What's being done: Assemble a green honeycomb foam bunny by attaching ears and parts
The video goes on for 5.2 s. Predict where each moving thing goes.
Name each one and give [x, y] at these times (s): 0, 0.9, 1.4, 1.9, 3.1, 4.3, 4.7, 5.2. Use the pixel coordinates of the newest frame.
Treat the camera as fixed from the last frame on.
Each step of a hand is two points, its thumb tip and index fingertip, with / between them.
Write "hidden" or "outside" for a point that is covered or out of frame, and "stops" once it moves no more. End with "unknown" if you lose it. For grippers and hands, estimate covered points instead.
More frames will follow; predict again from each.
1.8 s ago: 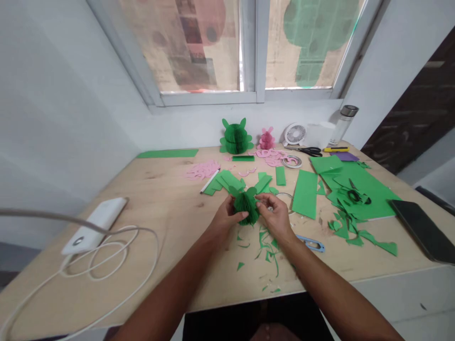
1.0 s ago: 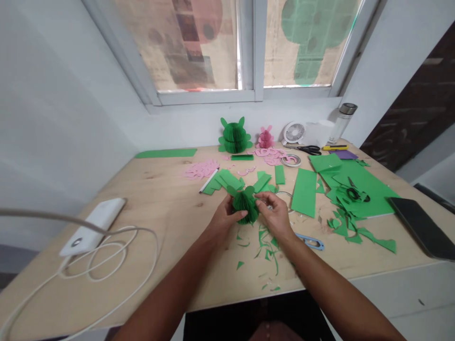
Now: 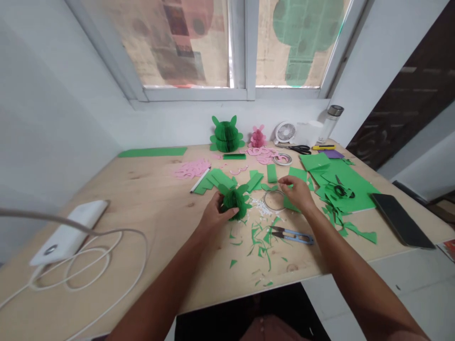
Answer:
small green honeycomb bunny: [234, 201] [236, 202] [233, 203] [234, 203] [233, 202] [230, 210] stops
rectangular green sheet: [297, 180] [297, 180] [297, 180] [297, 180] [306, 185] [308, 189] stops
left hand: [238, 209]/[232, 194] [241, 211]/[234, 196] [238, 213]/[233, 193] [240, 214]/[236, 197] [240, 212]/[235, 198] [238, 222]/[226, 194] [226, 227]/[217, 211] [272, 221]/[278, 215]
right hand: [282, 185]/[278, 184] [280, 187]/[275, 186] [266, 220]/[260, 223] [253, 233]/[245, 235] [294, 207]/[291, 208] [290, 210]/[288, 213] stops

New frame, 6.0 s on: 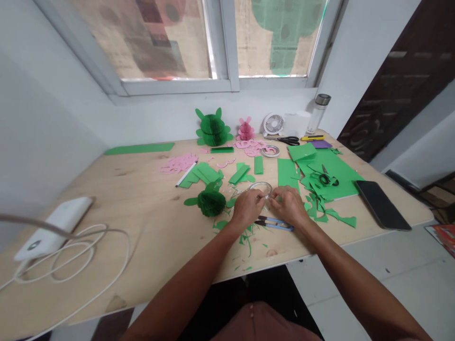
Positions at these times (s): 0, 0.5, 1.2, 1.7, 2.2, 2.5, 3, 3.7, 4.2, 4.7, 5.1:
small white piece of tape: hidden hidden [273, 191] [279, 199] [264, 212] [260, 215] [257, 215] [255, 218] [254, 219] [253, 220] [251, 225]
left hand: [263, 200]/[266, 200] [263, 198]/[267, 200] [262, 194]/[266, 197] [265, 201]/[272, 198] [262, 215]/[265, 218] [257, 218]/[261, 221] [250, 226]/[256, 221] [247, 233]/[256, 224] [246, 235]/[256, 224] [245, 235]/[255, 223] [244, 236]/[253, 229]
right hand: [272, 200]/[271, 202] [272, 199]/[271, 202] [278, 200]/[279, 204] [281, 202]/[281, 205] [266, 215]/[268, 218] [263, 217]/[264, 221] [260, 221]/[258, 224] [257, 222]/[254, 222] [254, 225]/[251, 226] [255, 226]/[249, 225] [253, 229]/[250, 230]

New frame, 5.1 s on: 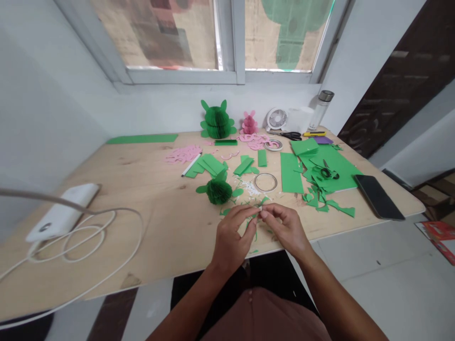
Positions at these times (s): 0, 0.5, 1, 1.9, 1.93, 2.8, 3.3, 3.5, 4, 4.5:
small green honeycomb bunny: [219, 190] [219, 190] [219, 190] [222, 182] stops
small white piece of tape: [259, 209] [255, 212] [254, 211] [248, 177] [248, 175] [240, 175] [237, 179] stops
left hand: [254, 219]/[262, 213] [255, 218]/[255, 215] [250, 218]/[253, 214] [227, 187]/[218, 174] [227, 186]/[219, 173] [217, 176]/[225, 172] [225, 181]/[226, 171] stops
right hand: [261, 213]/[258, 215] [257, 212]/[260, 214] [256, 213]/[259, 218] [249, 178]/[252, 181] [249, 175]/[252, 179] [242, 174]/[246, 179] [239, 180]/[243, 183] stops

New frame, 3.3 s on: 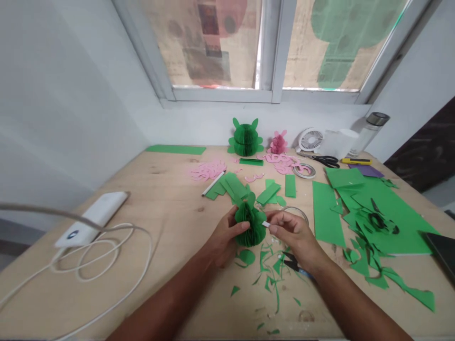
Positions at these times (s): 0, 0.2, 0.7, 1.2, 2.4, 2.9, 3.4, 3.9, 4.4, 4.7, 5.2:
small green honeycomb bunny: [249, 224] [249, 224] [248, 225] [248, 225] [249, 223] [253, 221] stops
small white piece of tape: [266, 224] [266, 225] [264, 229] [264, 228] [260, 235] [257, 237] [257, 237] [257, 234] [255, 235] [257, 233] [257, 232]
left hand: [250, 225]/[252, 206] [251, 225]/[250, 204] [251, 225]/[250, 204] [252, 224]/[250, 202] [248, 219]/[245, 205] [250, 218]/[242, 211] [251, 225]/[245, 210] [257, 231]/[247, 210] [255, 228]/[249, 211] [254, 227]/[249, 211] [253, 224]/[247, 211]
right hand: [268, 227]/[272, 230] [268, 228]/[272, 231] [266, 233]/[270, 233] [267, 232]/[270, 233] [262, 238]/[265, 240] [260, 239]/[263, 244] [261, 239]/[263, 243] [260, 238]/[263, 240] [258, 239]/[261, 240] [259, 236]/[263, 239] [259, 235]/[263, 238]

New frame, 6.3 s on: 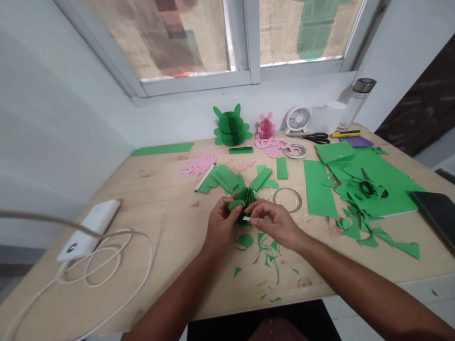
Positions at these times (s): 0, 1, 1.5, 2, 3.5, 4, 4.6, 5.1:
right hand: [248, 221]/[253, 223] [251, 226]/[250, 228] [247, 234]/[248, 237] stops

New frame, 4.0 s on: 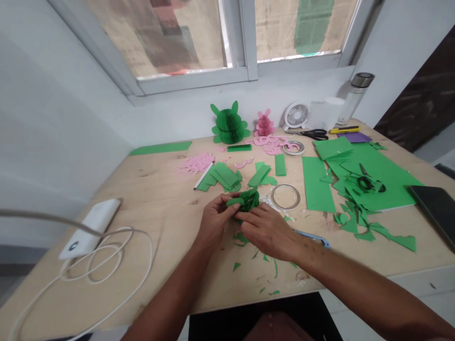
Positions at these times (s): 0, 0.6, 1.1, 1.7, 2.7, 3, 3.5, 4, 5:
small green honeycomb bunny: [245, 202] [247, 202] [247, 202] [247, 203] [245, 202] [244, 201] [244, 209] [247, 211] [252, 210]
left hand: [240, 206]/[236, 206] [243, 206]/[237, 206] [246, 207]/[241, 208] [241, 206]/[241, 206] [237, 207]/[237, 210] [236, 207]/[236, 208] [237, 210]/[239, 212] [241, 211]/[242, 214] [245, 213]/[245, 214]
right hand: [244, 229]/[243, 234] [244, 229]/[244, 233] [244, 229]/[243, 233] [244, 229]/[245, 234] [242, 233]/[243, 236] [244, 232]/[245, 235] [255, 210]/[254, 213] [256, 208]/[256, 212] [260, 208]/[261, 213]

